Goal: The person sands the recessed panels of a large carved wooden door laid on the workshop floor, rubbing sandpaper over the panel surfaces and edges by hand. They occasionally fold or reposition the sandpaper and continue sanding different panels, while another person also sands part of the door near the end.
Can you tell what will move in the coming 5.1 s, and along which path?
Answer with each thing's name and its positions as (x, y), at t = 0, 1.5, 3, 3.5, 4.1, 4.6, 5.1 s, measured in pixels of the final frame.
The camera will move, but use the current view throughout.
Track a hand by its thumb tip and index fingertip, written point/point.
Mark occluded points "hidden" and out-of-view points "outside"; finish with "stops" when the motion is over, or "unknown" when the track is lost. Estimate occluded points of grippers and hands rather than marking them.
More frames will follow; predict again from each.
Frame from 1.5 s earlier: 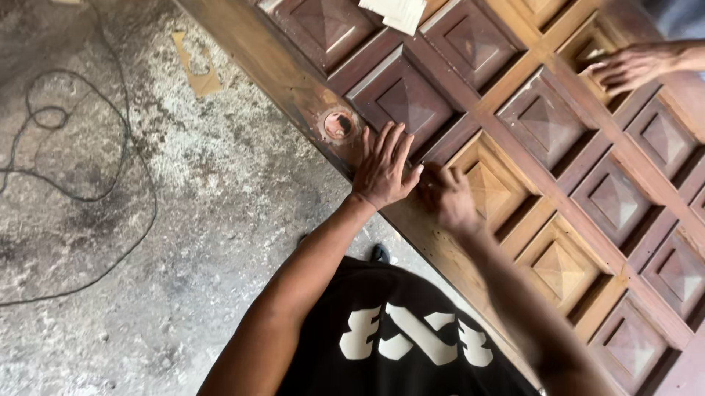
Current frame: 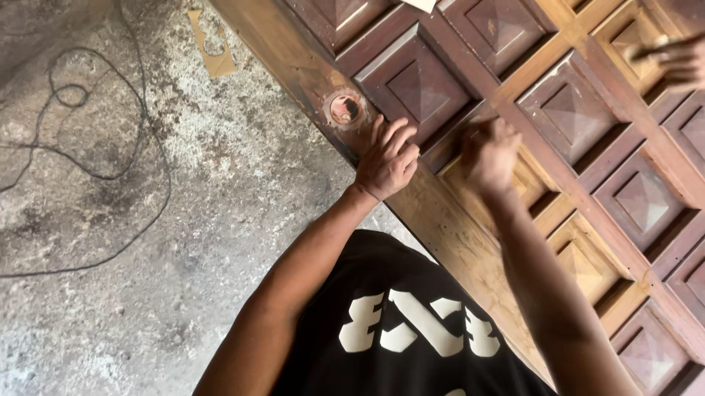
small folded piece of sandpaper: (474, 132) (415, 188) (459, 114) (445, 127) (437, 126) (472, 109) (435, 138)
left hand: (416, 154)/(413, 149) (410, 149)/(405, 132) (457, 141)/(460, 126) (447, 155)/(455, 138) (443, 146)/(450, 133) (461, 138)/(466, 127) (446, 154)/(451, 143)
right hand: (467, 154)/(463, 143) (417, 191)/(416, 187) (517, 156)/(550, 144) (516, 159)/(551, 147) (516, 158)/(554, 145) (520, 154)/(555, 146) (514, 159)/(551, 144)

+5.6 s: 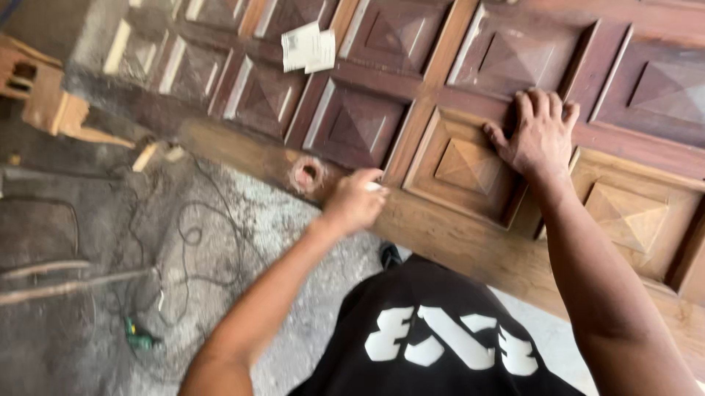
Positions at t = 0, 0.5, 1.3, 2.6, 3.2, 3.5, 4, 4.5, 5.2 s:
small folded piece of sandpaper: (373, 186) (399, 161) (399, 162) hidden hidden hidden hidden (389, 185) (355, 207)
left hand: (387, 188)/(384, 169) (407, 185)/(405, 162) (407, 191)/(413, 178) (414, 145)/(414, 127) (419, 130)/(415, 114) (421, 121)/(414, 108) (415, 140)/(416, 123) (397, 188)/(400, 178) (356, 212)/(360, 202)

